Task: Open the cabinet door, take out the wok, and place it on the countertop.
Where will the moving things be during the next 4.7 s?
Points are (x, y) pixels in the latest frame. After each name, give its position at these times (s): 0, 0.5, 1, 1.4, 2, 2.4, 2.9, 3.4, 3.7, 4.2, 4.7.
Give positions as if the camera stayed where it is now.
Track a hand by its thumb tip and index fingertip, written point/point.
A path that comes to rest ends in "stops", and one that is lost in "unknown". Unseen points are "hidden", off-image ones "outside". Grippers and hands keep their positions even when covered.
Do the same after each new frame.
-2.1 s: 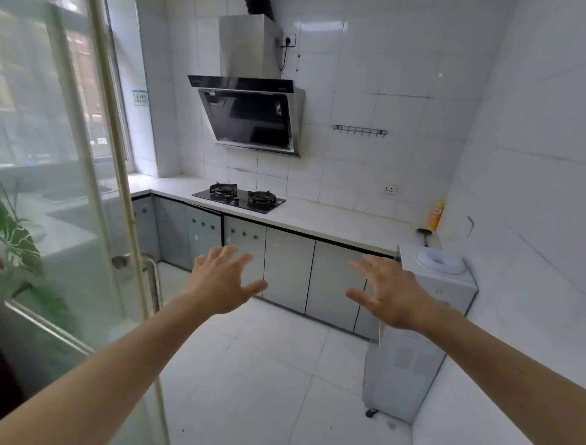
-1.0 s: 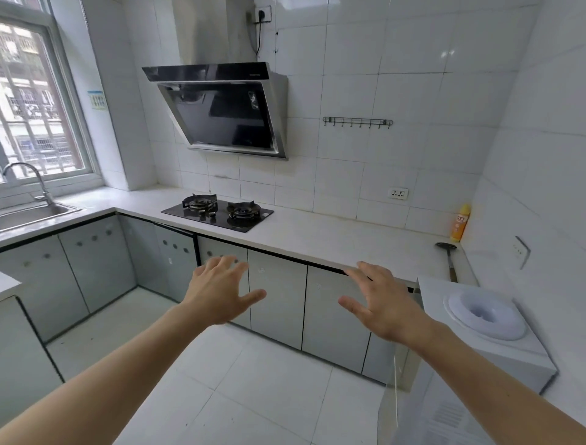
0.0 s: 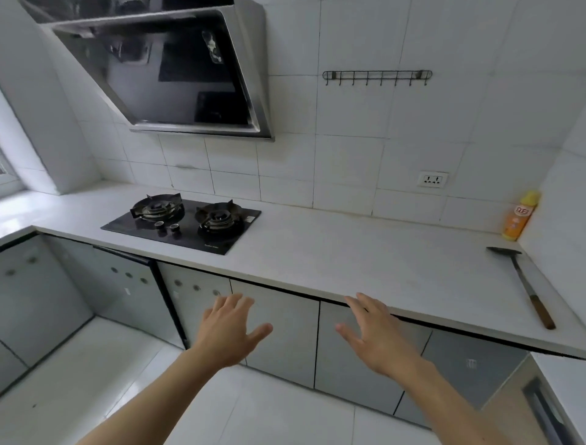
grey cabinet door with black trim: (282, 339) (282, 339) (282, 339) (282, 339) (282, 339) (275, 335) (261, 341) (239, 336) (213, 347) (213, 340) (214, 326)
left hand: (271, 321)/(253, 294) (286, 275)/(276, 265) (276, 268)/(276, 276) (273, 277)/(287, 287) (271, 285)/(288, 293) (284, 293)/(285, 298) (278, 315)/(267, 312) (228, 350)/(229, 326) (195, 349)/(196, 328) (202, 346)/(194, 328) (249, 298)/(245, 290)
right hand: (336, 322)/(345, 293) (320, 279)/(331, 271) (315, 276)/(321, 268) (319, 284)/(321, 274) (324, 290)/(322, 280) (323, 290)/(321, 281) (300, 297)/(302, 283) (261, 303)/(263, 292) (248, 305)/(250, 294) (257, 297)/(259, 286) (298, 295)/(300, 282)

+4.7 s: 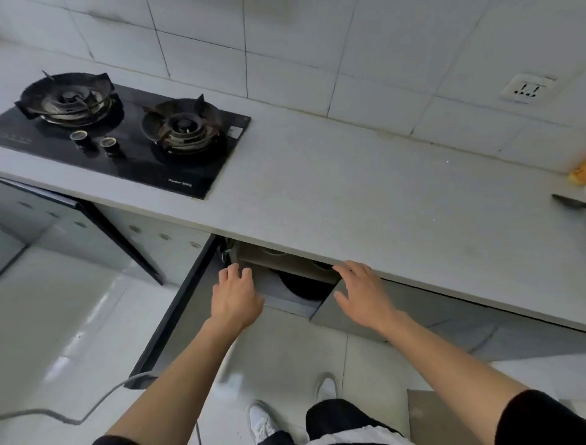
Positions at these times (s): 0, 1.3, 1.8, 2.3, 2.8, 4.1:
grey cabinet door with black trim: (403, 312) (403, 312) (399, 317) (406, 336) (417, 356) (466, 391)
left hand: (257, 291)/(249, 274) (320, 273)/(335, 250) (321, 278)/(332, 255) (342, 283)/(356, 259) (344, 290)/(354, 256) (374, 307)/(397, 282)
right hand: (336, 290)/(335, 265) (406, 284)/(379, 281) (375, 308)/(375, 312) (377, 348)/(404, 340) (410, 394)/(428, 372) (468, 434)/(498, 430)

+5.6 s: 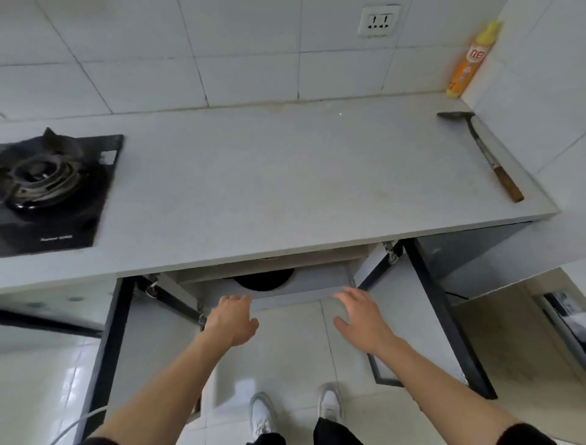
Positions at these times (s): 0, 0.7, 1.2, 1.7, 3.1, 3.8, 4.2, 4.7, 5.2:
black wok: (264, 278) (264, 278) (264, 278) (264, 278) (264, 303) (263, 304) (264, 305) (265, 302) (262, 313)
left hand: (255, 318)/(248, 299) (251, 305)/(242, 295) (258, 302)/(256, 288) (262, 298)/(262, 287) (261, 314)/(260, 310) (257, 320)/(258, 315) (254, 320)/(256, 315) (243, 322)/(254, 310) (248, 359)/(259, 342)
right hand: (335, 315)/(335, 294) (302, 295)/(300, 282) (289, 292)/(286, 280) (284, 294)/(282, 280) (306, 295)/(294, 288) (310, 294)/(293, 288) (308, 296)/(293, 288) (309, 297)/(294, 289) (323, 318)/(302, 309)

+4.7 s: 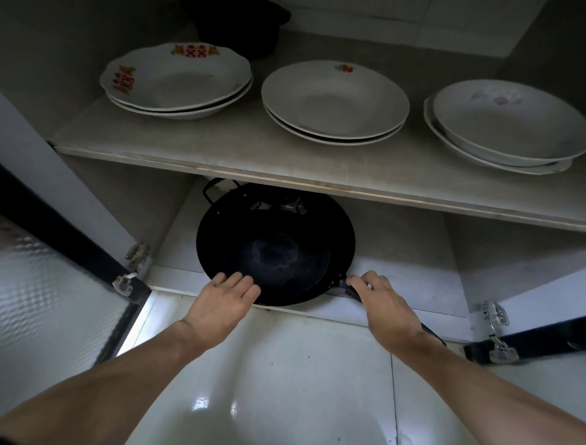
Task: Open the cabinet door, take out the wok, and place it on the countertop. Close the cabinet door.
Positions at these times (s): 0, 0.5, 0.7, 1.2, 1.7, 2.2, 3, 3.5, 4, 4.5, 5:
black wok: (276, 244) (261, 299) (227, 324) hidden hidden hidden hidden hidden hidden hidden hidden
left hand: (210, 321)/(243, 300) outside/(217, 403) outside unknown
right hand: (387, 312)/(351, 281) (465, 397)/(385, 336) outside/(446, 387) unknown

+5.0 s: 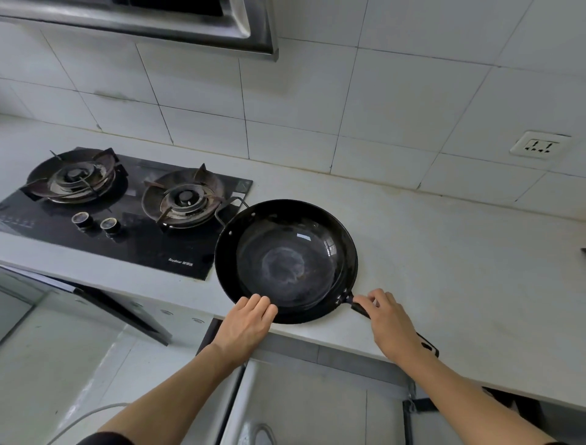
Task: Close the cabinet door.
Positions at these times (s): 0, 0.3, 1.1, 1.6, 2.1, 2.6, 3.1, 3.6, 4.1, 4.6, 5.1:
grey cabinet door with black trim: (209, 404) (209, 404) (209, 404) (209, 404) (205, 406) (212, 411) (236, 410) (280, 374) (283, 355) (275, 351) (278, 352)
left hand: (237, 335)/(260, 323) (243, 346)/(261, 329) (229, 395)/(231, 366) (187, 428)/(187, 399) (175, 444)/(175, 416) (194, 438)/(191, 411) (229, 440)/(233, 421) (283, 417)/(279, 384) (272, 350)/(292, 355) (287, 340)/(302, 341) (350, 387)/(354, 349)
right hand: (387, 338)/(357, 306) (379, 334)/(358, 307) (350, 389)/(344, 355) (319, 414)/(313, 376) (309, 411)/(304, 375) (314, 389)/(314, 344) (316, 385)/(320, 341) (341, 379)/(324, 337) (339, 381)/(326, 337) (339, 381)/(327, 338) (379, 405)/(375, 368)

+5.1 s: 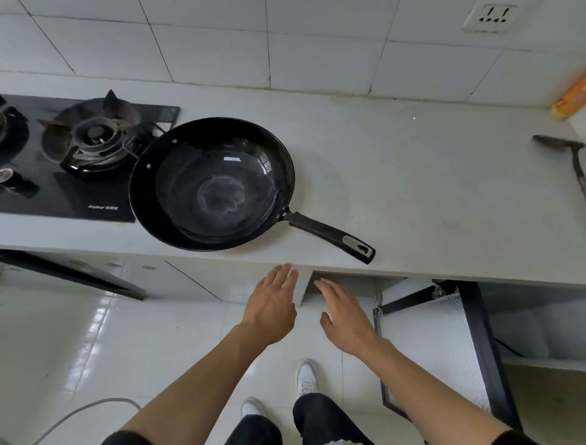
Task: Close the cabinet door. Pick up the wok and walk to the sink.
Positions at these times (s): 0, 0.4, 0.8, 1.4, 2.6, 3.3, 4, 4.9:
grey cabinet door with black trim: (444, 353) (444, 353) (444, 353) (465, 378) (395, 342) (376, 302) (370, 291) (359, 330)
left hand: (292, 299)/(295, 264) (295, 304)/(311, 265) (294, 308)/(316, 269) (301, 310)/(323, 270) (303, 314)/(305, 267) (294, 303)/(305, 265) (291, 303)/(305, 263) (269, 296)/(286, 268)
right hand: (322, 310)/(318, 278) (368, 347)/(373, 313) (413, 397)/(437, 369) (462, 412)/(514, 400) (387, 367)/(396, 362) (386, 302)/(366, 303) (379, 273)/(360, 270) (343, 283)/(320, 283)

